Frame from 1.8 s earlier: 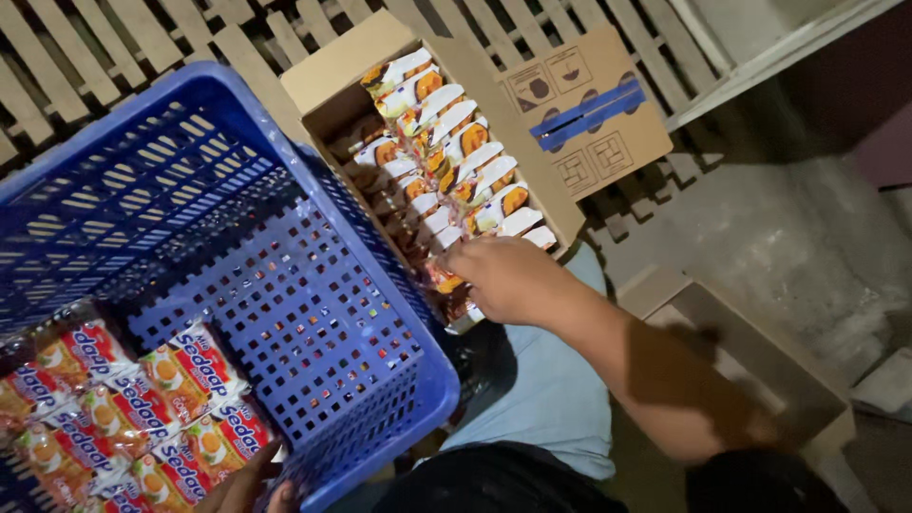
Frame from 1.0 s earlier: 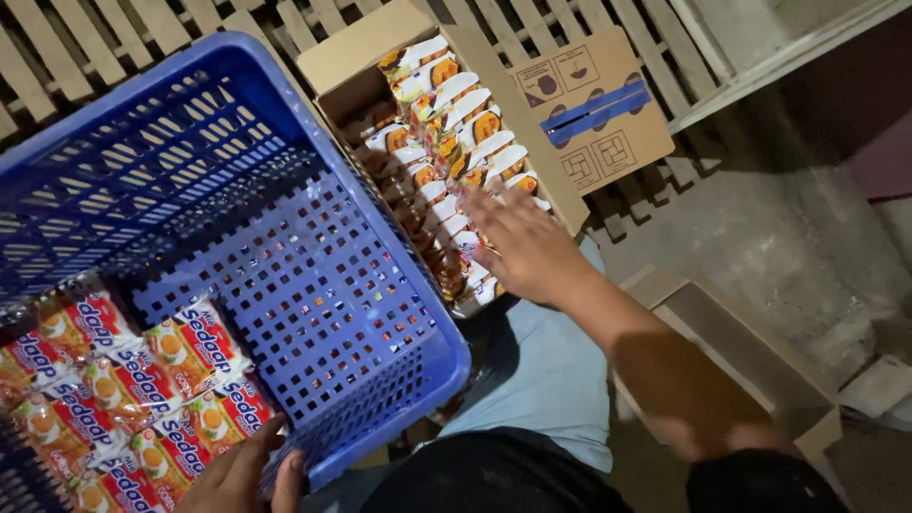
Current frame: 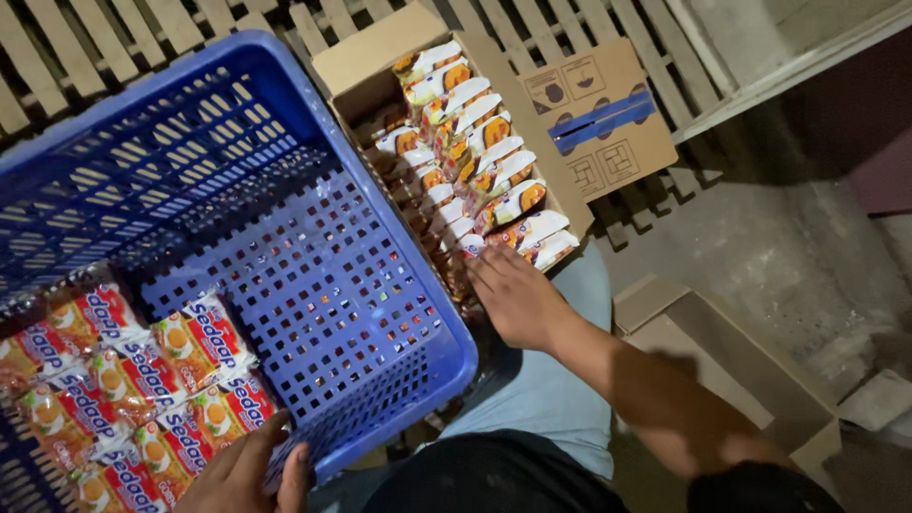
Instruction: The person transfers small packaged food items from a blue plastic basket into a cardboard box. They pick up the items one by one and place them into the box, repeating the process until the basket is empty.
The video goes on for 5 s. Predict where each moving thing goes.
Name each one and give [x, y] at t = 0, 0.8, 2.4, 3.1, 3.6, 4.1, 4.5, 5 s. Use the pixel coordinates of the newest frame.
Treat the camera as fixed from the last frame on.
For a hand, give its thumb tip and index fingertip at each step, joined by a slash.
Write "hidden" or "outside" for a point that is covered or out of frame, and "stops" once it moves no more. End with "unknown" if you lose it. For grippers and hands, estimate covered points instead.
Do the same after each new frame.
blue plastic basket: [207, 289] [127, 381] hidden [57, 409] [205, 301] [209, 282] stops
Sedaap noodle packet: [201, 343] [201, 343] [174, 346] [267, 418] [565, 259] [471, 235] [470, 253] [475, 268]
left hand: [308, 450]/[291, 418] [189, 489]/[198, 476] [177, 360]/[167, 342] [223, 401]/[258, 421] [306, 440]/[295, 383] [298, 452]/[297, 422] [299, 446]/[296, 416] [305, 435]/[303, 409]
right hand: [486, 313]/[469, 279] [444, 319]/[444, 245] unknown

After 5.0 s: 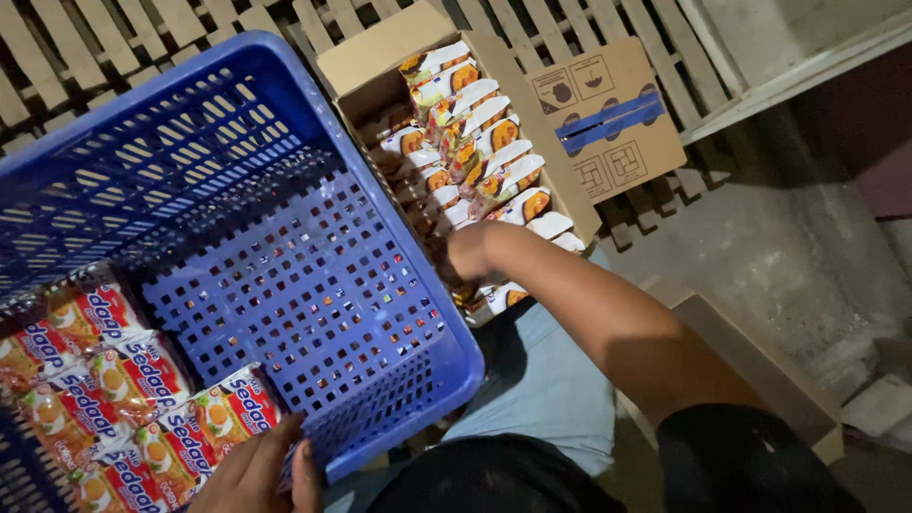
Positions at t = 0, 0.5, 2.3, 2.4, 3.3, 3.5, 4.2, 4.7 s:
blue plastic basket: [211, 285] [208, 287] hidden [284, 277] [107, 398] [107, 398] [206, 284] [205, 286]
Sedaap noodle packet: [239, 413] [239, 413] [241, 420] [256, 412] [268, 388] [364, 398] [513, 245] [468, 247]
left hand: [306, 448]/[303, 421] [307, 450]/[304, 426] [200, 469]/[209, 418] [219, 422]/[227, 382] [164, 403]/[201, 334] [288, 405]/[319, 343] [332, 472]/[289, 400] [324, 478]/[280, 416]
right hand: [468, 278]/[477, 277] [469, 279]/[459, 257] unknown

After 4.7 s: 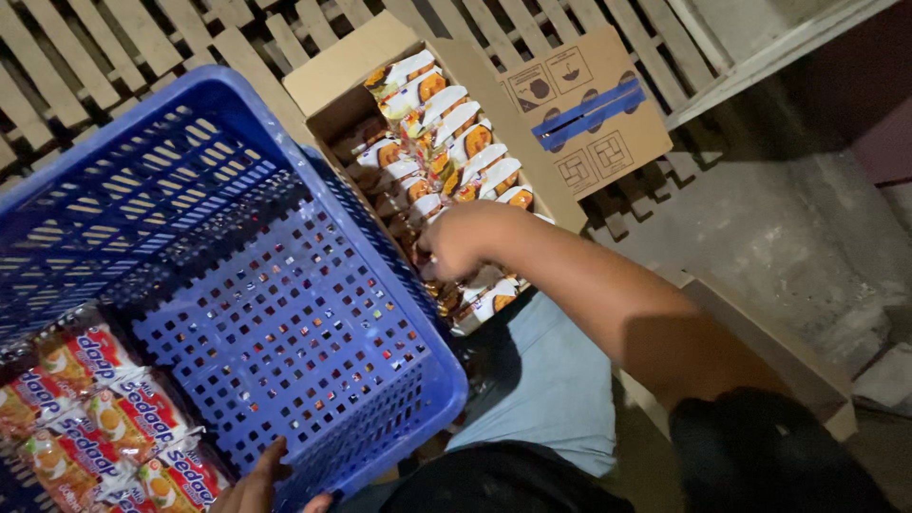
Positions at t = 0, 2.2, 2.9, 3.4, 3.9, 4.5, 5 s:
blue plastic basket: [197, 316] hidden hidden [199, 365] [94, 443] [175, 349] [192, 320]
Sedaap noodle packet: [84, 359] [88, 348] [68, 355] outside [302, 436] [536, 135] [426, 199]
left hand: [329, 498]/[281, 440] [91, 366]/[72, 331] [96, 375]/[41, 342] outside [292, 453]/[281, 373] [298, 468]/[271, 437] [282, 472]/[259, 444]

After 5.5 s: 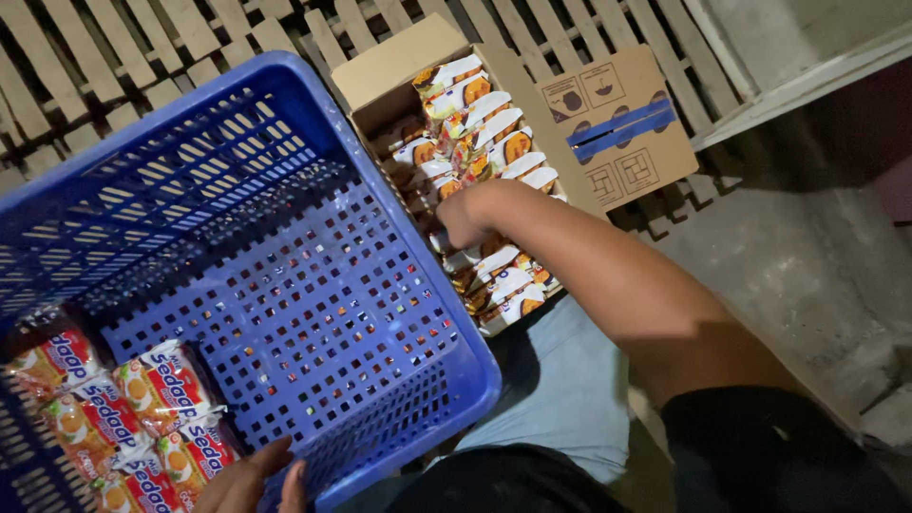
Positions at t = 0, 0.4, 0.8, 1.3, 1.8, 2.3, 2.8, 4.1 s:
blue plastic basket: [225, 311] [220, 313] [222, 315] [149, 384] [268, 322] [278, 305] [286, 291] [178, 360]
Sedaap noodle packet: [463, 232] [468, 234] [474, 250] hidden hidden hidden hidden hidden
Sedaap noodle packet: [165, 386] [165, 386] [165, 386] [165, 386] [165, 386] [165, 386] [151, 384] [436, 340]
left hand: [301, 468]/[290, 442] [303, 463]/[290, 438] [301, 466]/[290, 446] [298, 489]/outside outside [115, 373]/[120, 347] [137, 430]/[134, 409] [307, 420]/[320, 377]
right hand: [466, 244]/[478, 249] [477, 265]/[460, 242] [480, 230]/[442, 203] [458, 332]/[463, 261] [470, 314]/[479, 244] unknown

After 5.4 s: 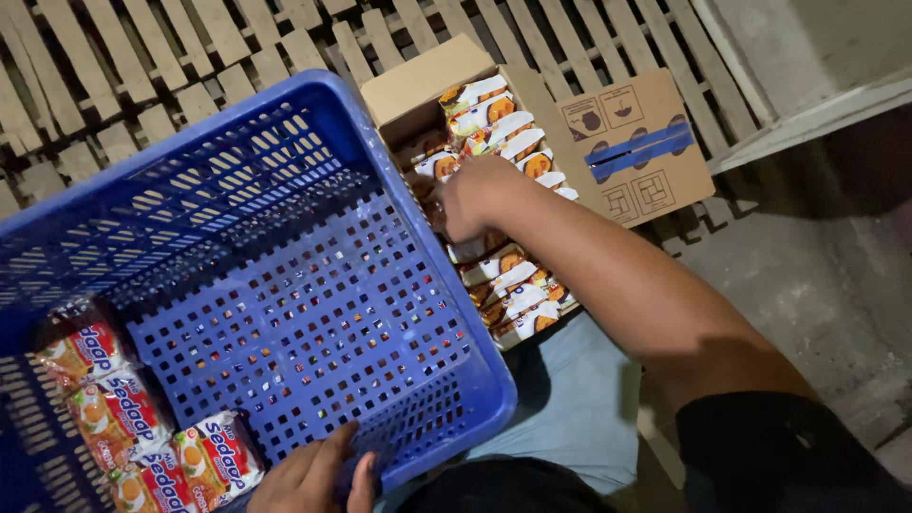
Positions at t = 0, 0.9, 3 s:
blue plastic basket: [239, 328] [240, 335] [274, 314]
left hand: [372, 460]/[355, 429] [370, 459]/[355, 429] [210, 448]/[202, 431]
right hand: [462, 223]/[462, 216] [538, 235]/[486, 207] [497, 298]/[491, 234]

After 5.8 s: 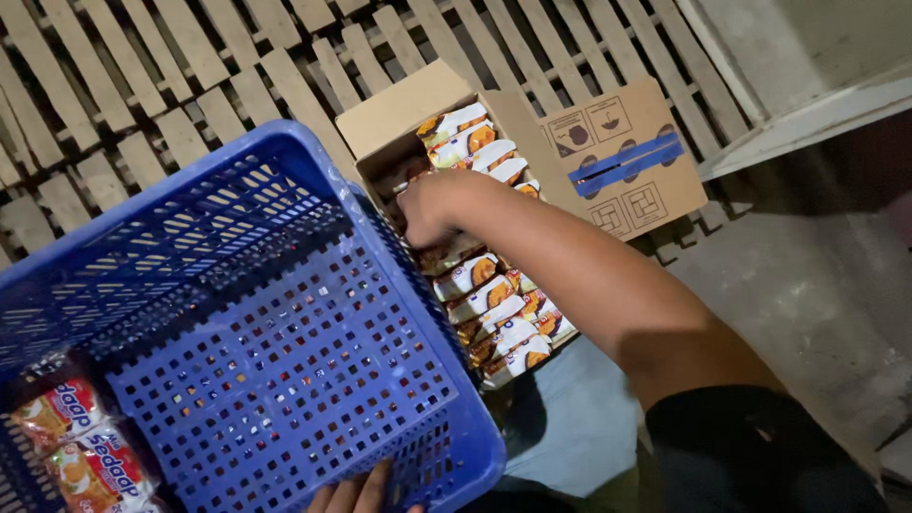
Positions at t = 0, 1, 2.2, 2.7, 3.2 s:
blue plastic basket: [228, 368] [185, 434] hidden hidden [263, 368]
Sedaap noodle packet: [60, 412] [60, 412] [82, 373] [60, 369] outside
left hand: [424, 503]/[385, 461] [423, 512]/[394, 470] [109, 364]/[52, 383] [112, 373]/[40, 380] outside
right hand: [418, 240]/[413, 220] [455, 289]/[444, 240] unknown

